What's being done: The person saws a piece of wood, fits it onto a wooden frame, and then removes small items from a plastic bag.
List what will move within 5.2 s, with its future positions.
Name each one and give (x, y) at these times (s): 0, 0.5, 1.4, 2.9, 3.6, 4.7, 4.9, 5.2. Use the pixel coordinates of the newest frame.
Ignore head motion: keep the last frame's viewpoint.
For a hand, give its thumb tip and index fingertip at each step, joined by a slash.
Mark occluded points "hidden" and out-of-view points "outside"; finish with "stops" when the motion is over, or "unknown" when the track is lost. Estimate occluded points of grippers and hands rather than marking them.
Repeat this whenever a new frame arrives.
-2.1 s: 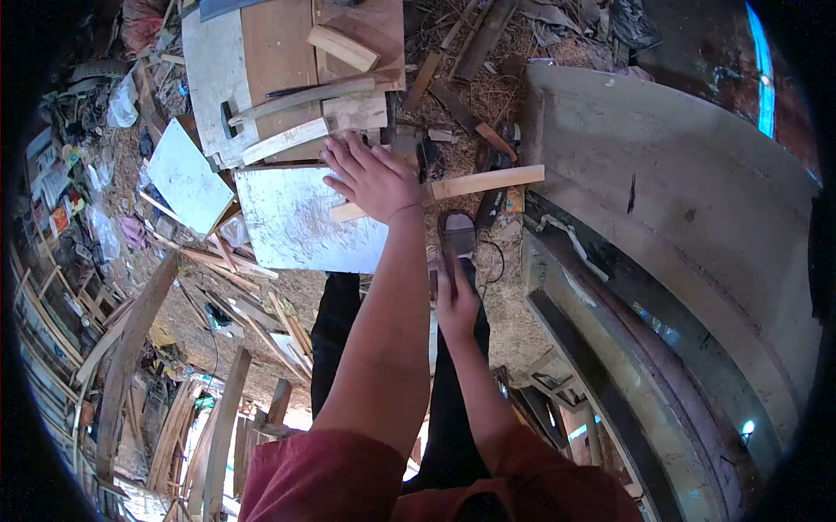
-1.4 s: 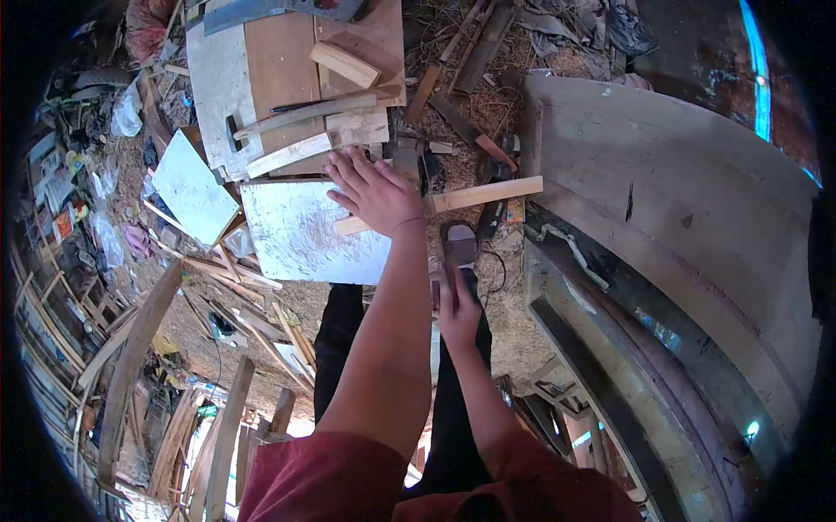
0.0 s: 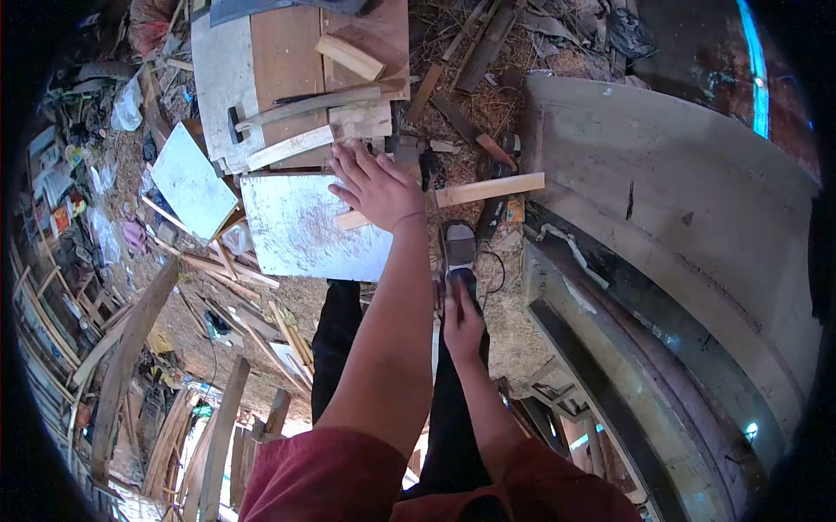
hand saw with brown handle: (444, 254) (442, 237) (504, 89) (455, 99) (470, 124) (499, 137) (476, 140) (472, 136)
right hand: (448, 288)/(460, 265) (447, 274)/(461, 250) (477, 149)/(491, 146) (463, 157)/(473, 164) (468, 221)/(497, 201) (464, 192)/(487, 195) (473, 187)/(485, 196) (472, 184)/(480, 191)

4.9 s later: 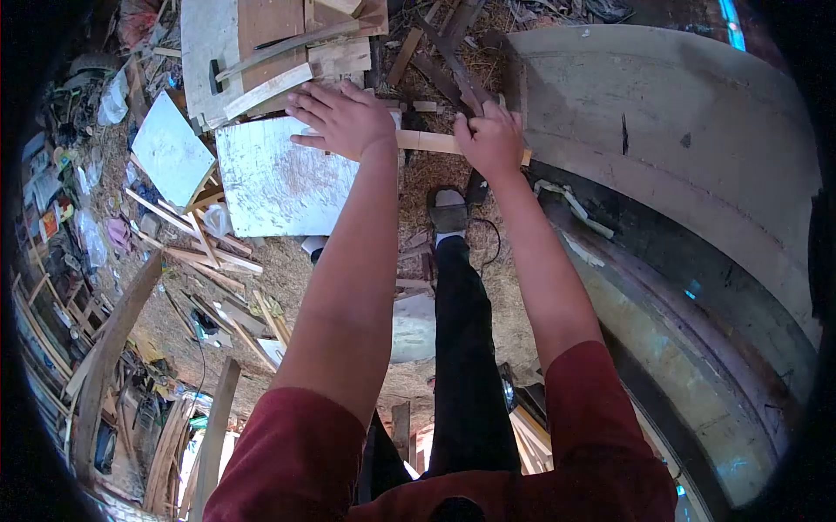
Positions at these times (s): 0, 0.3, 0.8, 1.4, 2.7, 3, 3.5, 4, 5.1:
hand saw with brown handle: (457, 72) (453, 72) (494, 53) (430, 142) (414, 190) (418, 159) (414, 221) (462, 260) (448, 54)
short wooden offcut: hidden hidden hidden hidden hidden hidden hidden (485, 144) (435, 147)
right hand: (457, 118)/(472, 131) (456, 119)/(466, 129) (475, 110)/(481, 101) (426, 214)/(442, 188) (405, 249)/(425, 222) (410, 218)/(423, 200) (409, 296)/(425, 273) (465, 337)/(470, 313) (444, 115)/(451, 124)

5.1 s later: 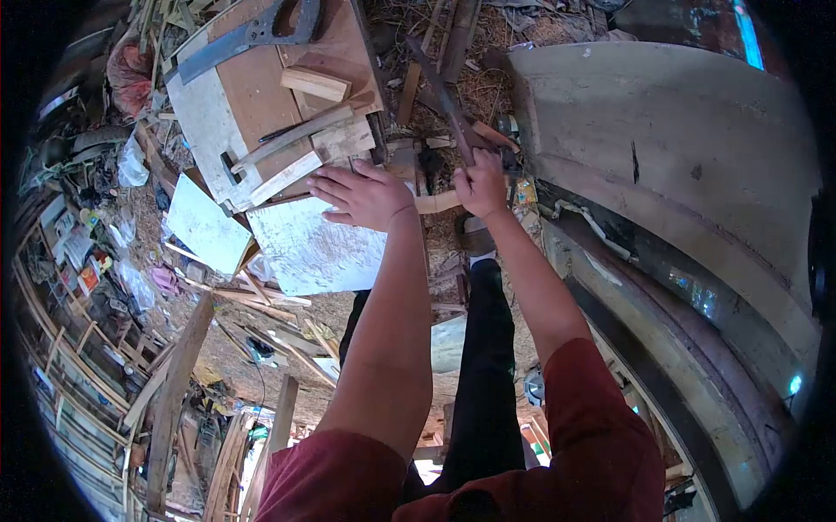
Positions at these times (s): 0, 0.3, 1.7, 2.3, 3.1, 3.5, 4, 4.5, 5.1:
hand saw with brown handle: (448, 107) (447, 112) (238, 121) (230, 135) (230, 135) (230, 135) hidden hidden hidden
light wooden slat: (423, 205) (422, 206) (294, 265) (252, 296) (238, 273) (230, 305) (337, 474) (357, 491) (328, 488)
short wooden offcut: (451, 200) (452, 200) hidden (306, 171) (306, 171) hidden hidden hidden hidden
wooden stool frame with white top: (209, 227) (209, 227) (209, 227) (209, 227) (211, 234) (194, 301) (248, 414) (343, 373) (348, 398)
right hand: (454, 170)/(462, 174) (456, 172)/(463, 176) (257, 206)/(259, 177) (252, 300)/(244, 287) (254, 285)/(246, 267) (265, 317)/(248, 303) (373, 458)/(367, 484) (404, 487)/(395, 508) (371, 480)/(351, 506)

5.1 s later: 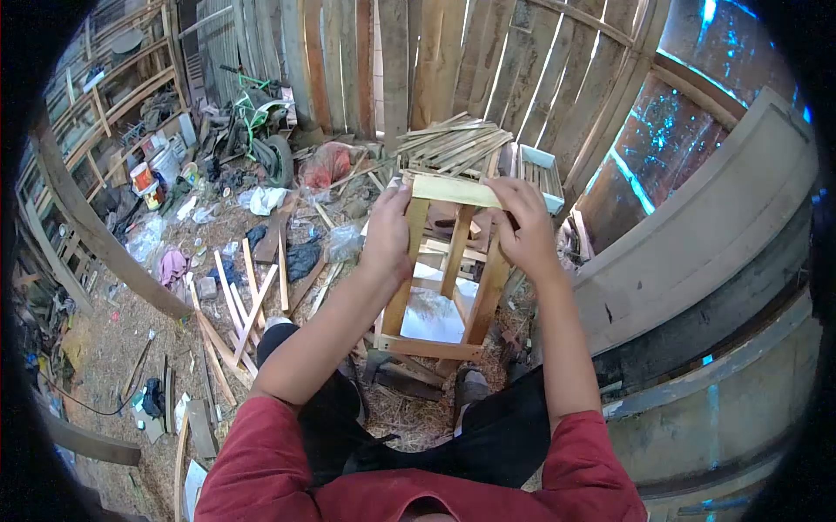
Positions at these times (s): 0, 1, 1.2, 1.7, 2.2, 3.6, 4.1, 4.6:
light wooden slat: (456, 192) (419, 223) (424, 224) (434, 223) (443, 229) (434, 228) (432, 227) (429, 223)
wooden stool frame with white top: (447, 258) (418, 266) (422, 268) (431, 267) (439, 268) (425, 268) stops
left hand: (409, 184)/(423, 184) (386, 232)/(379, 201) (388, 233)/(380, 203) (389, 228)/(387, 206) (382, 235)/(382, 210) (382, 240)/(374, 218) (382, 241)/(361, 222) (382, 239)/(367, 215)
right hand: (494, 211)/(490, 182) (462, 237)/(453, 206) (466, 237)/(455, 207) (466, 237)/(468, 206) (488, 236)/(507, 213) (494, 234)/(500, 235) (498, 234)/(503, 212) (491, 234)/(500, 210)

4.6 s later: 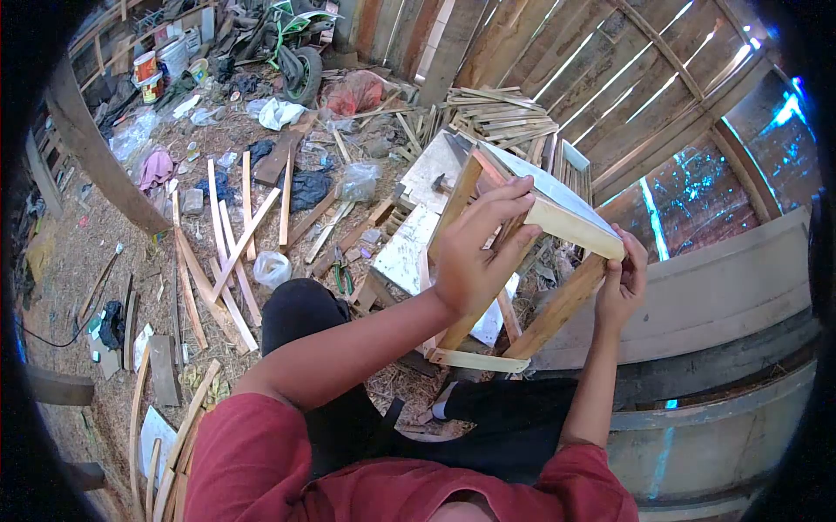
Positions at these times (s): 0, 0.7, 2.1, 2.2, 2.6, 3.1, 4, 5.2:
light wooden slat: (572, 227) (577, 238) (593, 253) (594, 253) (595, 252) (600, 256) (602, 265) (602, 271)
wooden stool frame with white top: (516, 261) (543, 269) (571, 285) (573, 285) (573, 288) (580, 291) (603, 275) (605, 270)
left hand: (530, 232)/(530, 199) (524, 234)/(548, 199) (558, 258)/(583, 229) (559, 256)/(584, 229) (560, 254)/(582, 226) (568, 255)/(588, 230) (570, 253)/(573, 240) (568, 262)/(570, 246)
right hand: (612, 257)/(623, 235) (606, 267)/(623, 244) (610, 276)/(628, 252) (611, 276)/(628, 253) (612, 274)/(627, 251) (614, 275)/(630, 254) (612, 294)/(638, 250) (623, 288)/(635, 271)

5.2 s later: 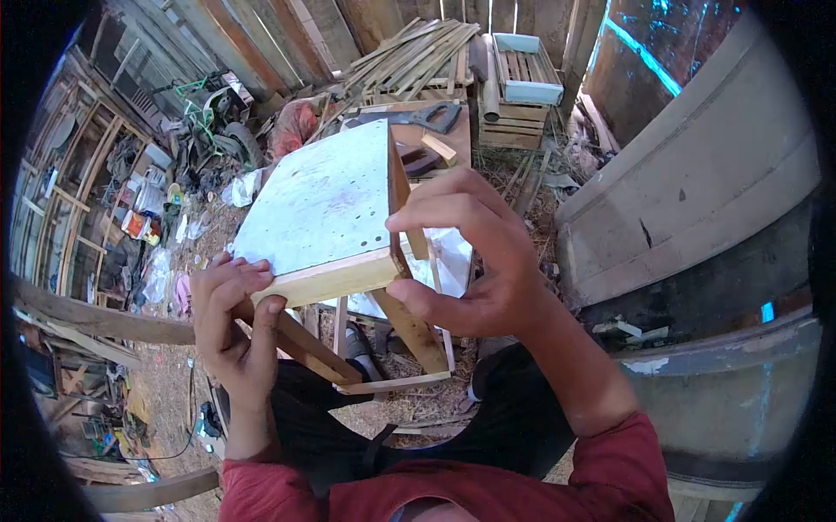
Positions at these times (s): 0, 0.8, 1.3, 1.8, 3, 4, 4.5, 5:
light wooden slat: (329, 279) (287, 288) (278, 215) (255, 189) (252, 210) (255, 206) (250, 209) (249, 214)
wooden stool frame with white top: (350, 268) (282, 303) (297, 312) (290, 293) (271, 294) (275, 294) (270, 294) (270, 299)
left hand: (282, 294)/(263, 279) (270, 293)/(252, 277) (252, 232)/(237, 208) (225, 235)/(212, 197) (228, 244)/(209, 215) (221, 245)/(206, 207) (217, 258)/(194, 217) (218, 259)/(189, 228)
right hand: (396, 282)/(397, 241) (326, 293)/(292, 259) (313, 219)/(287, 181) (316, 185)/(301, 145) (303, 216)/(284, 167) (304, 213)/(282, 170) (311, 212)/(288, 167) (316, 208)/(289, 166)

